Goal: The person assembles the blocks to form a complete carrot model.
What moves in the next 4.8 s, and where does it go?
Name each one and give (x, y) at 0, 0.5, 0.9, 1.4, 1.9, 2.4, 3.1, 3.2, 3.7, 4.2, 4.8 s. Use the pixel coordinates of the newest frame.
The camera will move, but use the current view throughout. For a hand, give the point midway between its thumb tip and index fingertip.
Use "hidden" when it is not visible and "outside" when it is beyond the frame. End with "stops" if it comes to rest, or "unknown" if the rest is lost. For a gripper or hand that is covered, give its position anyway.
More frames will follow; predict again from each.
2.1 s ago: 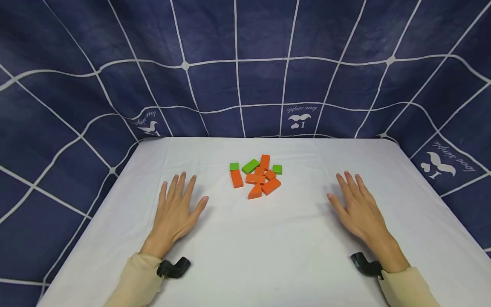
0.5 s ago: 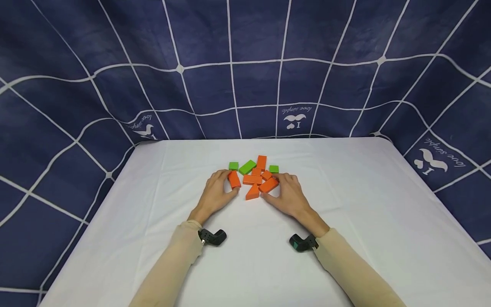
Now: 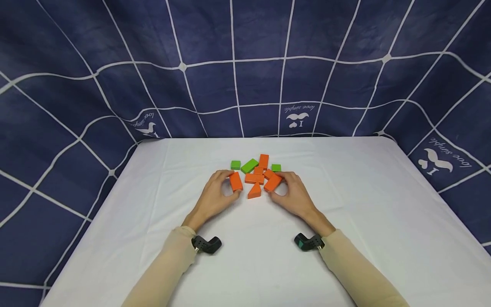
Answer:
orange rectangular block: (236, 182) (244, 201) (248, 211) stops
orange rectangular block: (273, 182) (269, 192) (263, 205) (259, 211) stops
orange rectangular block: (254, 178) (254, 178) (254, 178) (254, 178) (254, 178) (254, 178) (254, 178) (254, 179) (255, 180) (259, 182) (264, 184)
left hand: (234, 183) (242, 203) (247, 214) stops
right hand: (271, 184) (266, 194) (260, 208) (257, 214) (257, 214) (257, 210) (261, 185) (261, 184) (261, 185) (263, 190) (264, 192)

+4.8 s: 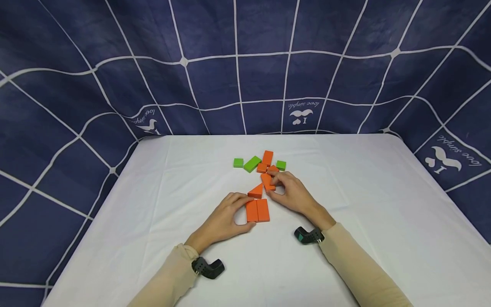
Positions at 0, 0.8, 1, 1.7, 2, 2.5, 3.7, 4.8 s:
orange rectangular block: (268, 182) (271, 184) (272, 185) (275, 201) (274, 207) (274, 209) (271, 207) (266, 209)
right hand: (267, 191) (266, 184) (266, 186) (269, 203) (267, 211) (266, 213) (264, 212) (273, 170)

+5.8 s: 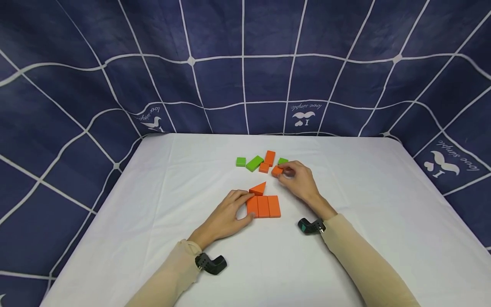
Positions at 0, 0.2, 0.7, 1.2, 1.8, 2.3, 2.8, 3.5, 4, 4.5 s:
orange square block: (277, 171) (277, 174) (275, 185) (268, 205) (262, 221) stops
right hand: (278, 172) (279, 175) (276, 188) (269, 208) (262, 225) (261, 228) (260, 229) (265, 206) (267, 184) (268, 171)

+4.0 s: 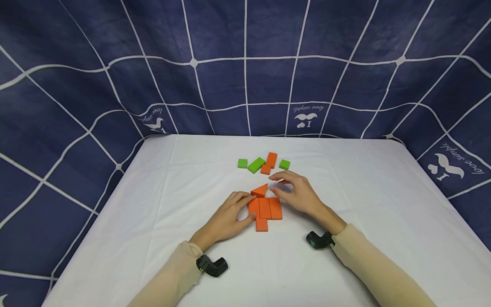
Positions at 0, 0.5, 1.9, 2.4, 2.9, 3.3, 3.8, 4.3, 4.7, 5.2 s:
orange square block: (266, 170) (266, 170) (267, 173) (271, 171) (273, 175) (274, 181) (274, 194) (274, 209) (274, 220) (274, 224)
right hand: (269, 186) (270, 172) (268, 174) (271, 172) (274, 177) (276, 184) (276, 196) (277, 213) (275, 224) (274, 229)

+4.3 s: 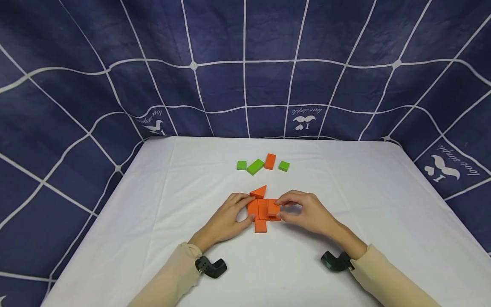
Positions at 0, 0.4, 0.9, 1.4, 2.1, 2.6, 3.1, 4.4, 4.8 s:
orange square block: (273, 210) (273, 221) (273, 225) stops
right hand: (276, 213) (274, 225) (273, 229) (273, 231) (272, 230) (271, 219) (271, 201) (268, 172) (271, 176)

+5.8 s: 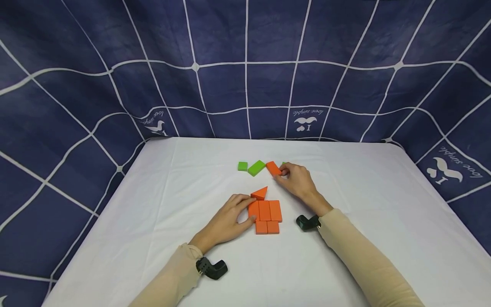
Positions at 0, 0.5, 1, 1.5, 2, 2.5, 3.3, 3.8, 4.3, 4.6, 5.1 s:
orange rectangular block: (274, 169) (277, 173) (280, 176) (279, 182) (277, 191) (272, 205) (270, 228) (269, 239) stops
right hand: (276, 174) (281, 178) (286, 181) (285, 188) (283, 197) (279, 210) (278, 232) (276, 242) stops

